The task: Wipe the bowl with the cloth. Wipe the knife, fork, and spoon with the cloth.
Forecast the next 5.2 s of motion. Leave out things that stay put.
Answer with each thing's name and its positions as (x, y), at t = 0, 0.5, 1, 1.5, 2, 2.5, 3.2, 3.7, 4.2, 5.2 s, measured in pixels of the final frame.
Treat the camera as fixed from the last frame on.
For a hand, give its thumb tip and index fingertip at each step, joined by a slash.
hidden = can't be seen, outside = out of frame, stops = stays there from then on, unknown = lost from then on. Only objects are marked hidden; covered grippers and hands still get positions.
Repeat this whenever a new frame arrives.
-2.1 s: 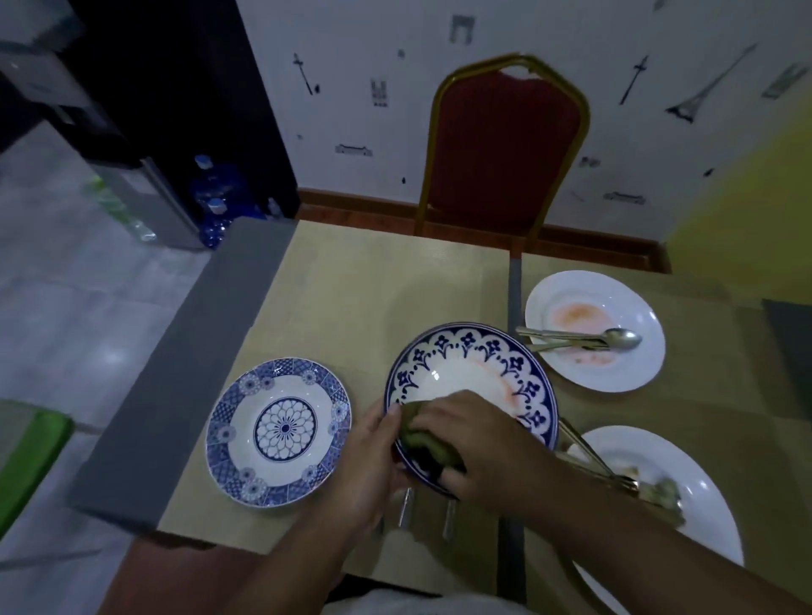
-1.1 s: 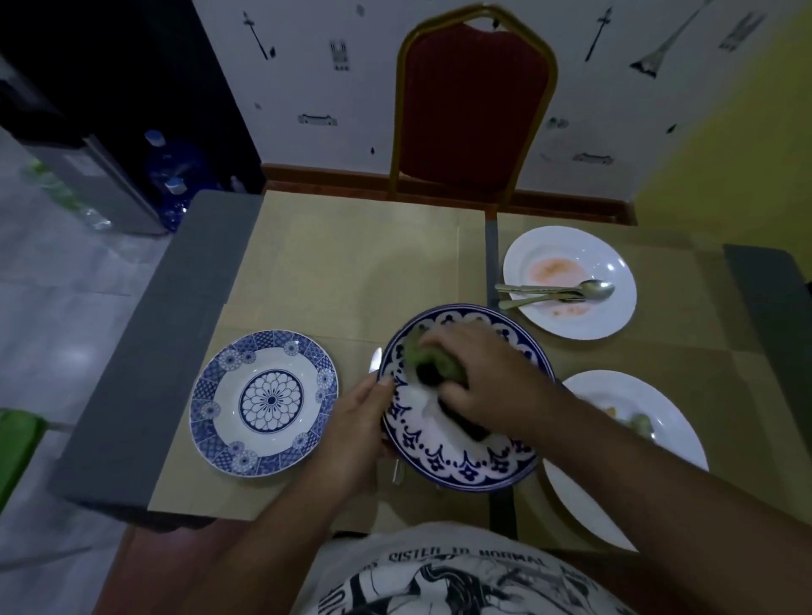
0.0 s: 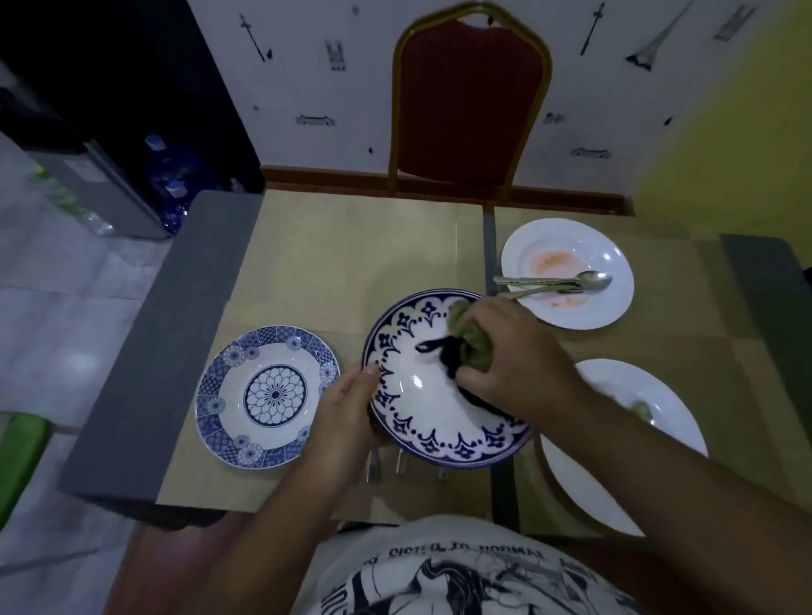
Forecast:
white bowl with dark blue patterned rim: (447, 378) (443, 368) (444, 368) (420, 365) (355, 314) (304, 261) (297, 251) stops
green cloth with black trim: (466, 347) (477, 382) (472, 390) (453, 369) (380, 301) (344, 246) (358, 274) (514, 343) (690, 461) (675, 472)
silver table knife: hidden hidden hidden hidden hidden hidden hidden hidden (608, 411) (627, 423)
left hand: (378, 368)/(397, 362) (375, 360)/(392, 348) (379, 362)/(396, 351) (355, 362)/(373, 361) (292, 316)/(305, 316) (248, 267)/(259, 266) (245, 257)/(264, 269) (432, 305)/(424, 302) (573, 400)/(574, 386) (572, 428)/(589, 435)
right hand: (452, 373)/(459, 335) (469, 412)/(471, 370) (461, 415)/(463, 372) (445, 391)/(441, 337) (374, 321)/(366, 275) (336, 252)/(338, 212) (349, 279)/(353, 240) (501, 358)/(507, 306) (676, 475)/(701, 413) (663, 487)/(665, 421)

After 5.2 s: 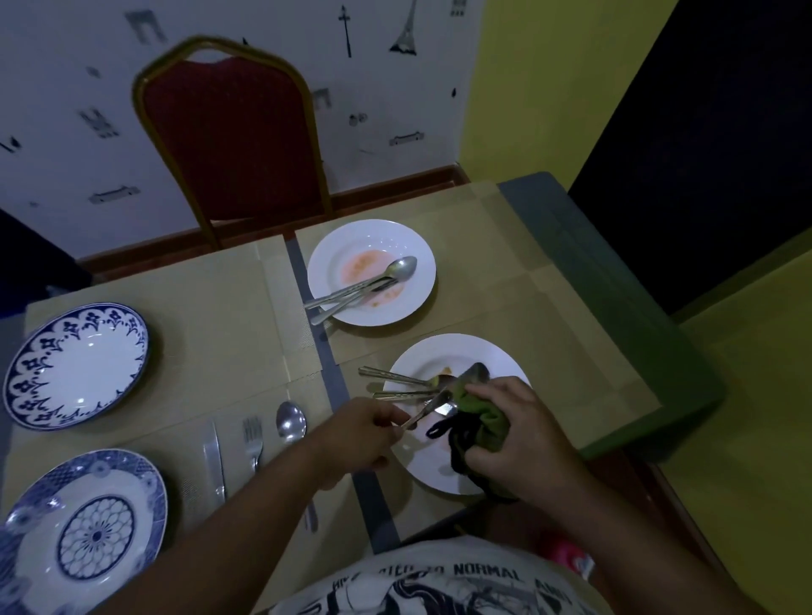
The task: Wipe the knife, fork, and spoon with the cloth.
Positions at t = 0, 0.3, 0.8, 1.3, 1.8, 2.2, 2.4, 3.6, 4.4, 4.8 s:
green cloth with black trim: (476, 431) (446, 424) (468, 405) (449, 385) (424, 426) (442, 387) (444, 394) (313, 408) (237, 373) (228, 367)
silver table knife: (436, 401) (417, 424) (402, 413) (392, 428) (381, 425) (385, 435) (368, 418) (231, 399) (209, 354) (199, 356)
left hand: (397, 426)/(416, 425) (397, 436)/(419, 432) (384, 429)/(402, 427) (375, 445)/(394, 447) (377, 433)/(387, 422) (386, 440)/(395, 449) (373, 424)/(381, 432) (239, 406)/(242, 389) (202, 350)/(202, 343) (215, 395)/(204, 354)
right hand: (467, 451)/(460, 386) (453, 457)/(430, 398) (466, 437)/(455, 373) (461, 406)/(442, 356) (432, 446)/(402, 392) (446, 412)/(429, 358) (445, 420)/(431, 362) (313, 434)/(292, 377) (237, 391)/(222, 343) (231, 385)/(217, 338)

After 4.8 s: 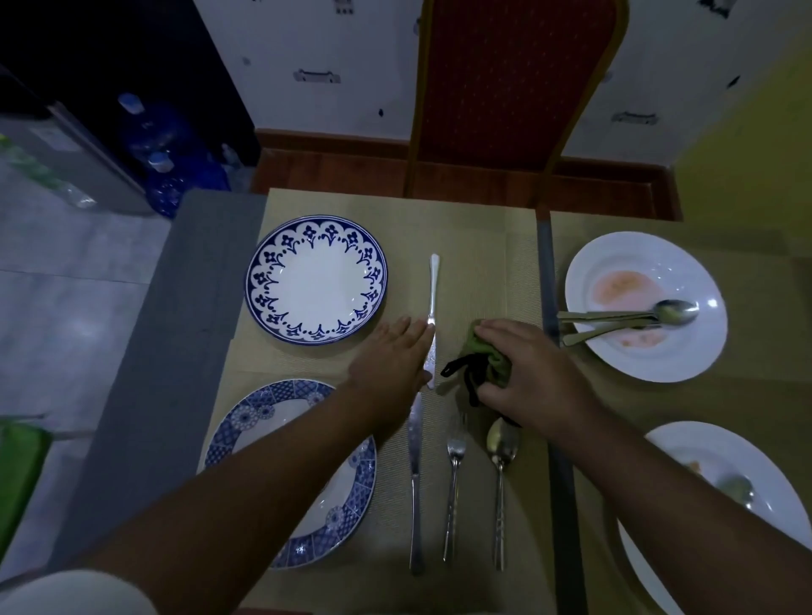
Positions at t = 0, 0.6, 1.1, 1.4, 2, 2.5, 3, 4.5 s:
green cloth with black trim: (481, 363) (488, 378) (607, 451) (721, 533) (793, 576) (734, 560) (739, 532) (791, 526)
left hand: (431, 370)/(432, 320) (417, 366)/(421, 321) (562, 431)/(573, 371) (618, 511)/(646, 470) (666, 490)/(671, 480) (677, 535)/(710, 541) (662, 529)/(678, 532) (700, 568)/(701, 568)
right hand: (480, 384)/(477, 324) (486, 400)/(483, 339) (595, 482)/(604, 407) (708, 559)/(719, 485) (780, 605)/(790, 528) (738, 599)/(727, 522) (734, 575)/(740, 500) (796, 564)/(793, 501)

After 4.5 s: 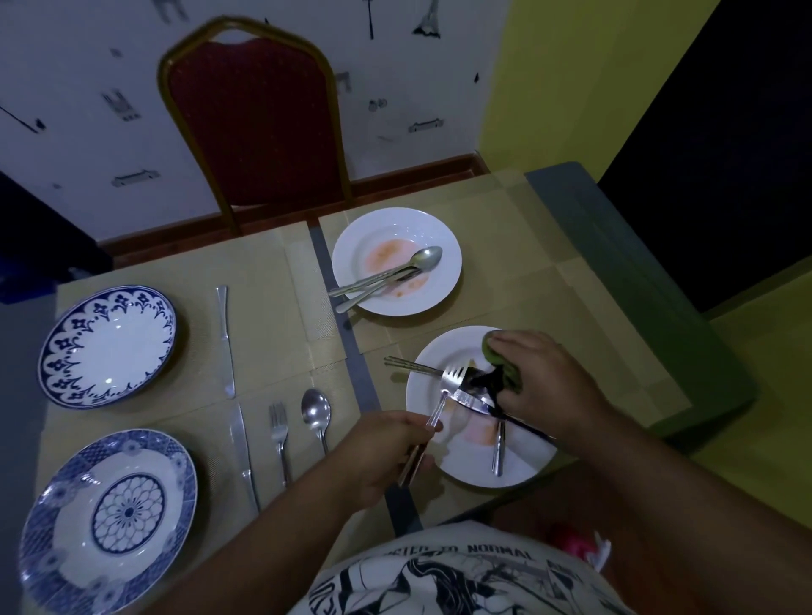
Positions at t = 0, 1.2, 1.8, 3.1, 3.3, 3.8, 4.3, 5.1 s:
green cloth with black trim: (497, 370) (318, 360) (293, 352) (460, 404) (492, 407) (482, 405) (470, 417) (489, 384)
silver fork: (433, 421) (271, 357) (261, 340) stops
silver spoon: (431, 370) (431, 370) (431, 370) (431, 370) (433, 375) (421, 405) (433, 413) (428, 404)
left hand: (436, 429)/(443, 429) (270, 347)/(267, 341) (259, 335)/(259, 324) (404, 371)/(399, 345) (419, 367)/(413, 354) (417, 408)/(427, 412) (430, 425)/(449, 420) (415, 415)/(435, 417)
right hand: (507, 395)/(495, 352) (319, 381)/(300, 328) (289, 367)/(279, 320) (454, 423)/(447, 366) (488, 431)/(483, 371) (476, 429)/(472, 365) (473, 450)/(456, 392) (490, 413)/(478, 353)

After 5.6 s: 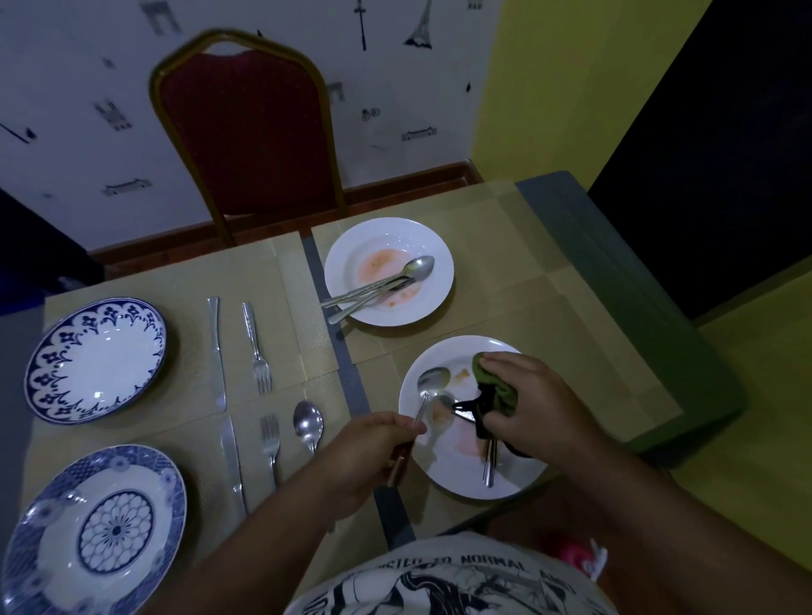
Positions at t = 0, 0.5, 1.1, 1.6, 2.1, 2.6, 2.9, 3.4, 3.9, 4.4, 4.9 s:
green cloth with black trim: (492, 394) (463, 395) (347, 389) (335, 360) (337, 363) (360, 384) (397, 418) (478, 401) (551, 389) (558, 408) (561, 402)
silver spoon: (417, 420) (371, 394) (310, 389) (295, 333) stops
silver table knife: (467, 416) (467, 416) (467, 416) (467, 416) (467, 416) (467, 416) (467, 416) (467, 416) (467, 416) (467, 416) (486, 423)
left hand: (415, 430)/(427, 436) (383, 384)/(398, 390) (303, 376)/(302, 374) (285, 318)/(284, 316) (306, 367)/(299, 327) (341, 407)/(342, 404) (356, 409)/(362, 412) (457, 385)/(465, 389) (468, 419)/(472, 413) (510, 443)/(519, 449) (523, 426)/(530, 429)
right hand: (491, 413)/(481, 358) (458, 418)/(448, 355) (342, 413)/(325, 356) (327, 384)/(317, 334) (328, 385)/(322, 335) (356, 402)/(344, 342) (391, 432)/(377, 369) (466, 415)/(455, 387) (544, 392)/(536, 376) (549, 411)/(542, 395) (552, 405)/(542, 393)

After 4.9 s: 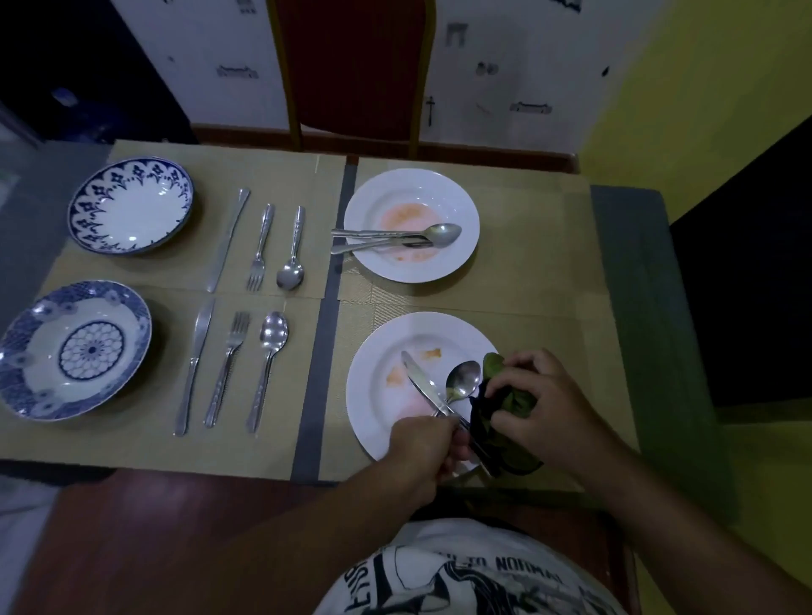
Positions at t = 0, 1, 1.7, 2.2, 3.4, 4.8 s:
green cloth with black trim: (504, 416) (468, 390) (458, 373) (435, 388) (638, 398) (590, 386)
silver table knife: (445, 411) hidden (422, 403) (413, 412) (584, 394) (584, 455)
left hand: (462, 424)/(466, 430) (434, 409)/(444, 439) (407, 407)/(421, 425) (409, 420)/(428, 417) (560, 394)/(569, 396) (524, 375)/(523, 351)
right hand: (495, 416)/(487, 399) (463, 389)/(437, 358) (455, 384)/(445, 355) (431, 403)/(422, 375) (623, 399)/(626, 360) (580, 393)/(572, 337)

